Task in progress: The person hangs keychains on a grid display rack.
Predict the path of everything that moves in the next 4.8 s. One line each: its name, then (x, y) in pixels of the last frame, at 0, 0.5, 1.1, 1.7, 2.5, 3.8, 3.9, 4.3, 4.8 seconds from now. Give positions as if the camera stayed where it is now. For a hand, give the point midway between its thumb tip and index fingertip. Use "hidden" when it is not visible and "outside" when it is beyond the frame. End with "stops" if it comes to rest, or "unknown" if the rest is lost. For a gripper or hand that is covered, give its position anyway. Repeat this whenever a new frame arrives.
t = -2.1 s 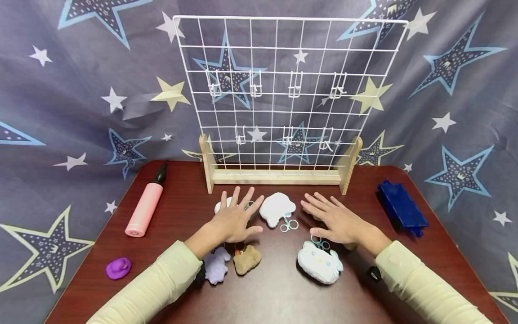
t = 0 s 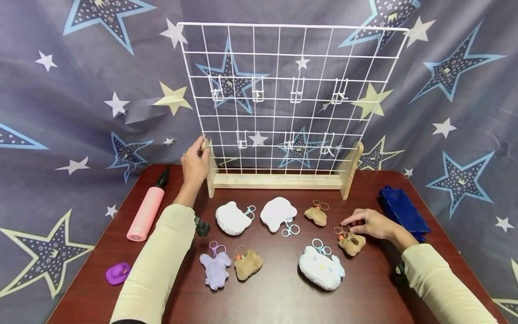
brown plush capybara keychain: (352, 243) (352, 242) (352, 239) (349, 215) (342, 171) (337, 129) stops
right hand: (340, 227) (341, 227) (345, 216) (349, 195) (345, 149) (340, 103) (340, 103) (341, 103) (346, 121)

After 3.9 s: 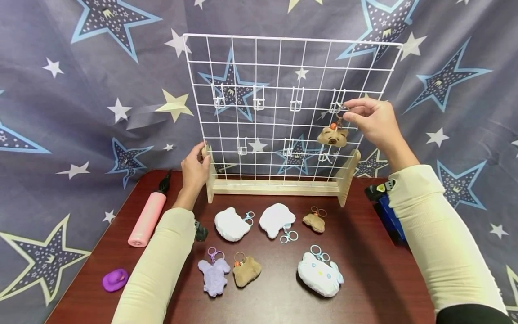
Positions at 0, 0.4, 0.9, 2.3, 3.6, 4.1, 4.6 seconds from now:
small brown plush keychain: (314, 221) (314, 221) (314, 221) (314, 221) (314, 221) (314, 219) (312, 207)
right hand: (337, 112) (339, 112) (344, 129) (319, 204) (319, 213) (317, 202) (315, 189)

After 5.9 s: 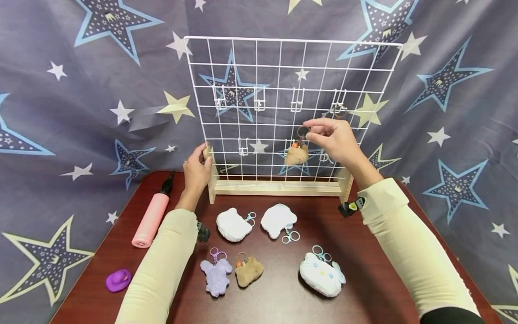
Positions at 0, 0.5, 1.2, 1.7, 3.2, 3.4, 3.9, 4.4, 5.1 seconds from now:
small brown plush keychain: (296, 155) (294, 136) (296, 131) (296, 130) (292, 128) stops
right hand: (300, 131) (298, 112) (297, 107) (300, 111) (297, 204) (295, 214) (290, 232) stops

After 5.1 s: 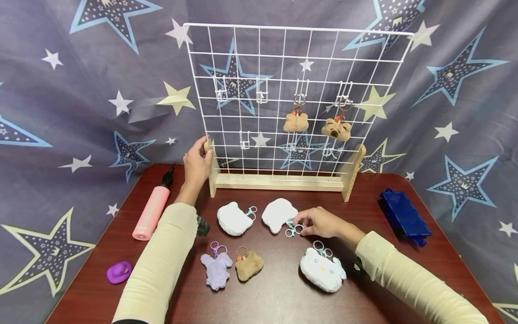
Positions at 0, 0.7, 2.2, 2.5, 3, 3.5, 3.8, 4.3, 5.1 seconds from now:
white Hello Kitty plush keychain: (279, 214) (279, 213) (278, 177) (273, 164) (266, 147) (264, 136) (260, 134) stops
right hand: (292, 228) (290, 208) (276, 153) (271, 136) (263, 116) (260, 104) (259, 102) (262, 105) (278, 127)

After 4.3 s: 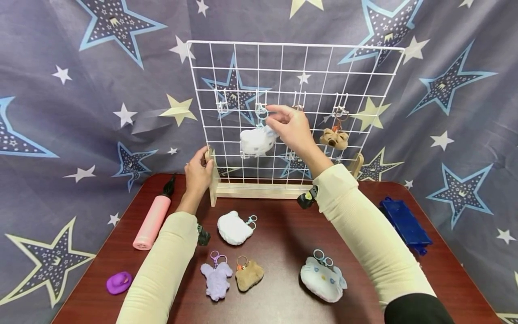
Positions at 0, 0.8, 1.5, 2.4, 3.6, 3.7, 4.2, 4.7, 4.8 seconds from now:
right hand: (262, 115) (277, 136) (294, 173) (305, 217) (312, 250) stops

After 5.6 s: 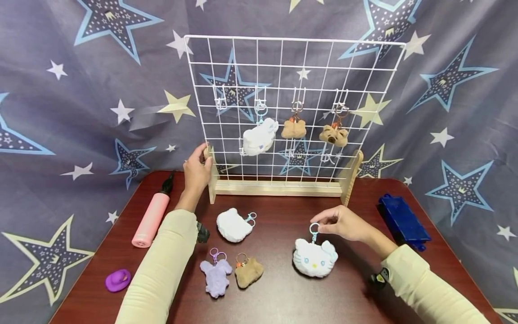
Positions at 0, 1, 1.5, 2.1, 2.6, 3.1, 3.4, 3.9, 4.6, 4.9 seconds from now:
white Hello Kitty plush keychain: (315, 257) (296, 221) (284, 201) (264, 190) (241, 169) (223, 149) (222, 140) (221, 138) (221, 138) (222, 134)
right hand: (309, 226) (293, 198) (281, 177) (260, 158) (238, 137) (219, 118) (215, 110) (215, 107) (218, 107) (224, 109)

